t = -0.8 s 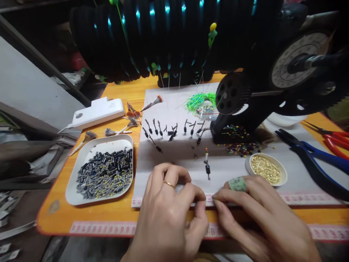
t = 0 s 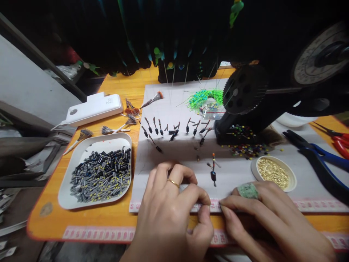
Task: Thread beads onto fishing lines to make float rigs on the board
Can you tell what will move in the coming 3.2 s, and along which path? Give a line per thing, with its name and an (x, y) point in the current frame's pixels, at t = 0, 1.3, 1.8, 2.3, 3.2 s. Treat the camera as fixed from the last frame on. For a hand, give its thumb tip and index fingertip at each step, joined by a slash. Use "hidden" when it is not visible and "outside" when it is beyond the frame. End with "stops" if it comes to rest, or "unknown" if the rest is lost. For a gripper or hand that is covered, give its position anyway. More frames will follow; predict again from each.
thin fishing line with small beads: (215, 203) (225, 203) stops

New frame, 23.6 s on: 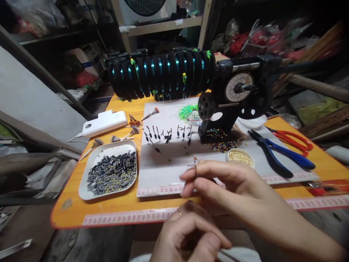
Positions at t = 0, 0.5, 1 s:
black float seat pin with orange bead: (196, 172) (210, 166) (196, 165)
right hand: (192, 183)/(183, 182) (199, 167)/(196, 182) (189, 170)/(186, 181)

